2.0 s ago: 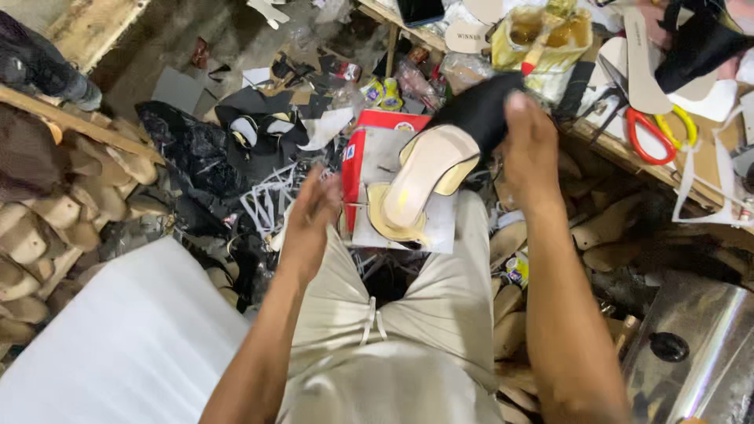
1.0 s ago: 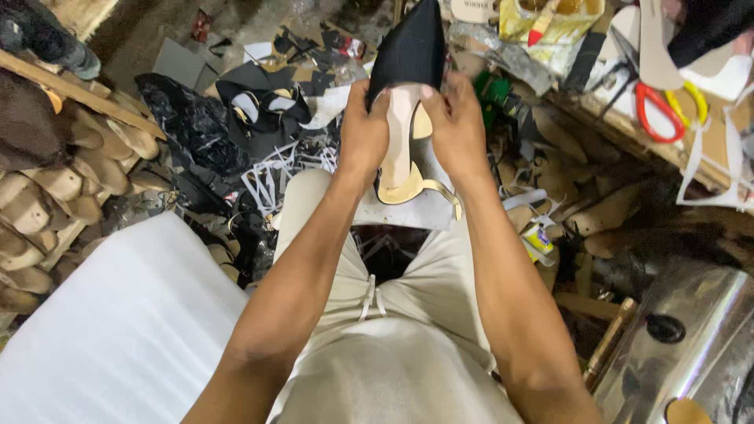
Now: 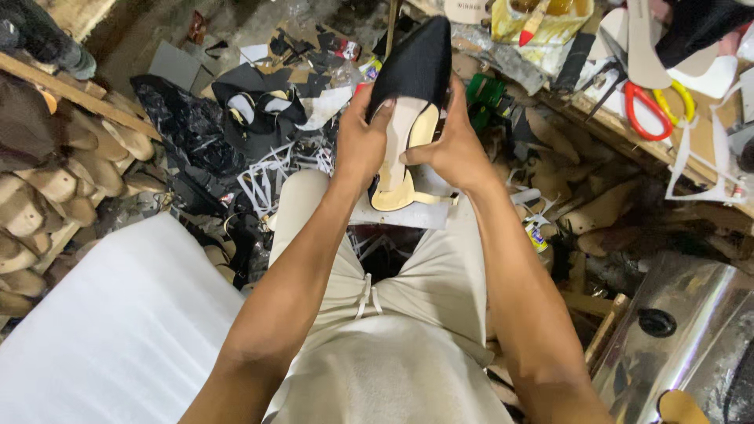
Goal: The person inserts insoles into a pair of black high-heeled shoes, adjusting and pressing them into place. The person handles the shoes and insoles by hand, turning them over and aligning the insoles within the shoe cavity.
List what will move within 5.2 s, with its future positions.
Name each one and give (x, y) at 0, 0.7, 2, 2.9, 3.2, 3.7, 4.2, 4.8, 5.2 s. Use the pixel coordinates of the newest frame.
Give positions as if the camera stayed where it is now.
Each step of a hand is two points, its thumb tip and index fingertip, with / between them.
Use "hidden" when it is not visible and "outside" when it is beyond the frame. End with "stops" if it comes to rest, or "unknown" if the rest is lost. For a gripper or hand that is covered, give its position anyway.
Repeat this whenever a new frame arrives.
black high-heeled shoe with beige insole: (408, 112) (408, 113) (394, 197) (409, 164) (405, 173) (404, 171) (407, 174) (415, 147) (433, 124)
left hand: (391, 103)/(389, 83) (391, 105)/(389, 89) (389, 152)/(395, 126) (386, 88)/(393, 82) (386, 100)/(394, 93) (389, 102)/(396, 97) (393, 107)/(399, 100) (377, 170)/(343, 121) (403, 188)/(361, 163)
right hand: (405, 155)/(445, 67) (425, 106)/(430, 75) (415, 132)/(422, 92) (412, 104)/(422, 119) (408, 133)/(413, 128) (416, 130)/(417, 117) (421, 175)/(432, 139) (496, 116)/(481, 122) (501, 89)/(500, 71)

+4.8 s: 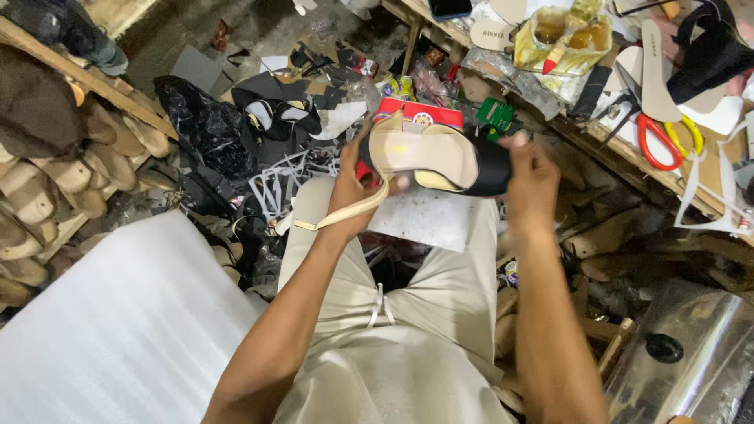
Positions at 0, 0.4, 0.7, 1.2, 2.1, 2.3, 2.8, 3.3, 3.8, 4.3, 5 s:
black high-heeled shoe with beige insole: (434, 159) (454, 138) (430, 148) (303, 149) (228, 173) stops
beige insole: hidden hidden hidden hidden (303, 171) (282, 167) (294, 89) (297, 60) (295, 88) (421, 105) (443, 112)
beige insole: hidden hidden hidden hidden (312, 165) (312, 165) (312, 165) (312, 165) (315, 168) (318, 171) (299, 177)
left hand: (400, 178)/(370, 128) (424, 198)/(384, 170) (417, 213)/(369, 172) (285, 179)/(257, 172) (303, 189)/(298, 181) (287, 174)/(280, 167) (285, 125)/(275, 102) (261, 83)/(254, 67) (297, 85)/(297, 69) (324, 176)/(323, 164) (308, 174)/(299, 169)
right hand: (521, 133)/(504, 139) (533, 106)/(529, 90) (454, 129)/(488, 95) (361, 107)/(367, 84) (409, 116)/(413, 106) (406, 115)/(411, 103) (285, 85)/(286, 75) (326, 47)/(326, 47) (314, 97)/(311, 36) (415, 84)/(421, 82) (441, 101)/(447, 99)

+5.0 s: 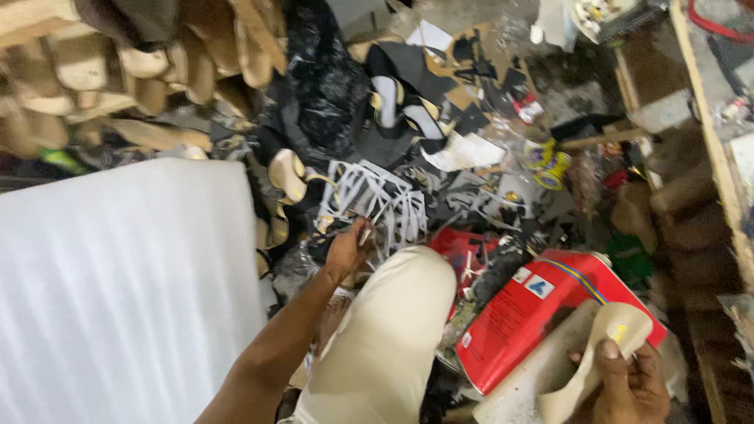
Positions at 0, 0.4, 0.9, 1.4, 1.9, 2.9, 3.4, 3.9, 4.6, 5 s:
beige insole: (598, 357) (583, 327) (291, 280) (289, 285) (322, 269) (366, 224) (226, 72) (395, 202) (421, 254) (455, 293)
beige insole: (360, 233) (242, 215) outside (103, 221) (312, 229) (347, 219) (177, 34) (378, 138) (406, 202) (439, 236)
beige insole: hidden hidden (124, 214) (169, 181) (192, 163) (131, 128) hidden hidden hidden hidden
white foam sheet: (124, 292) (124, 292) outside outside (230, 279) stops
left hand: (373, 241)/(366, 221) (244, 229)/(235, 226) outside (90, 269)/(83, 245) (224, 163)/(221, 155) (111, 139)/(119, 137) unknown
right hand: (609, 347)/(613, 340) (610, 304)/(630, 290) (255, 286)/(261, 259) (241, 299)/(256, 243) (301, 253)/(307, 237) (336, 235)/(346, 215) (113, 57)/(140, 29) (387, 199)/(385, 175) (415, 257)/(413, 240) (447, 300)/(444, 276)

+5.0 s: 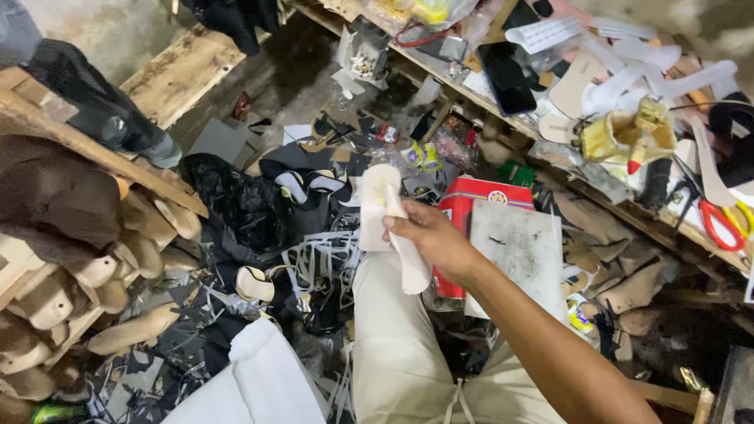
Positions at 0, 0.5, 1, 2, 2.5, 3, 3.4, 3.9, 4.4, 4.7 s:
beige insole: (403, 233) (561, 96) (566, 83) stops
beige insole: (373, 214) (544, 74) (570, 79) (570, 79) hidden hidden hidden hidden hidden hidden
beige insole: hidden (102, 118) (460, 141) (578, 147) (601, 64) (588, 77) stops
beige insole with WINNER logo: hidden (174, 123) (541, 159) (591, 108) (566, 95) (543, 135) (513, 246) (472, 247) (536, 226) (512, 244)
left hand: (417, 170)/(409, 159) (151, 34)/(161, 28) (538, 108)/(530, 108) (614, 78)/(611, 68) (569, 77)/(567, 72) (555, 184)/(558, 172) (509, 268)/(481, 236) (480, 265)/(465, 248) (468, 273)/(465, 255) (332, 214)/(329, 208)
right hand: (388, 223)/(382, 219) (575, 52)/(567, 47) (562, 154)/(549, 144) (651, 173)/(634, 159) (602, 90)/(601, 66) (580, 164)/(549, 162) (552, 220)/(537, 222) (542, 159)/(543, 142) (529, 220)/(520, 227) (514, 229)/(509, 235)

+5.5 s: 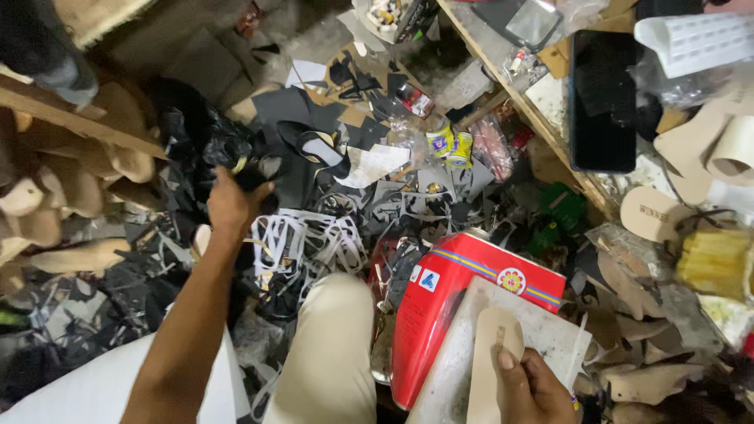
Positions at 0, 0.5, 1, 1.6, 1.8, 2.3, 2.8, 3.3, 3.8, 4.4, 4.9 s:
black high-heeled shoe with grey footbed: (250, 165) (219, 333) (499, 377) (503, 405) (492, 393) (499, 414) outside outside outside outside outside
beige insole with WINNER logo: (492, 365) (539, 402) (587, 416) outside outside outside outside outside outside outside outside
left hand: (271, 189)/(238, 171) (107, 397)/outside (490, 326)/(497, 271) (506, 389)/(480, 296) (497, 337)/(479, 289) (501, 385)/(470, 339) outside (521, 407)/(532, 376) (522, 367)/(513, 353) (516, 361)/(492, 301) (506, 376)/(505, 301)
right hand: (504, 356)/(498, 360) (559, 406)/(538, 380) outside/(564, 402) outside outside outside outside outside outside outside outside

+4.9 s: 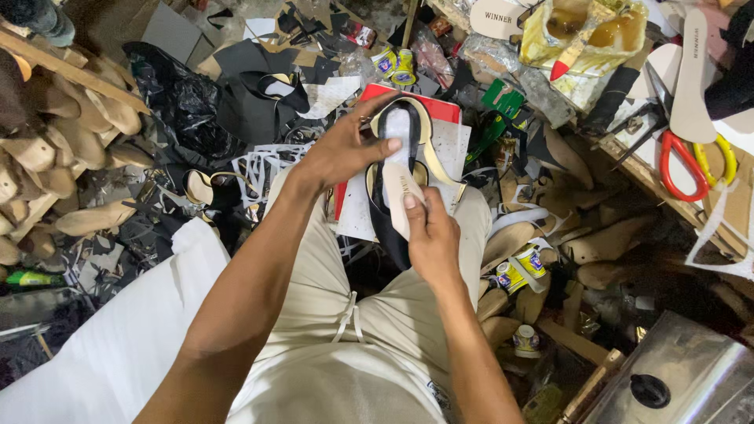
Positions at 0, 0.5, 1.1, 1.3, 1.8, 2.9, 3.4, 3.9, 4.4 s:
black high-heeled shoe with grey footbed: (397, 167) (393, 187) (385, 183) (384, 182) (402, 187) (393, 197) stops
beige insole with WINNER logo: (403, 197) (383, 164) (384, 153) (389, 148) (437, 184) (401, 195) (443, 241) (449, 199) (448, 199)
left hand: (401, 144)/(396, 95) (389, 168)/(381, 103) (391, 159)/(384, 102) (399, 156)/(387, 94) (412, 120)/(404, 98) (403, 234)/(406, 217) (382, 197)/(392, 181) (388, 210)/(411, 197) (388, 207)/(408, 198)
right hand: (408, 196)/(410, 193) (397, 141)/(404, 108) (403, 134)/(411, 123) (406, 125)/(413, 115) (474, 161)/(459, 163) (430, 206)/(436, 200) (459, 237)/(460, 220) (452, 207)/(452, 199) (450, 207)/(452, 198)

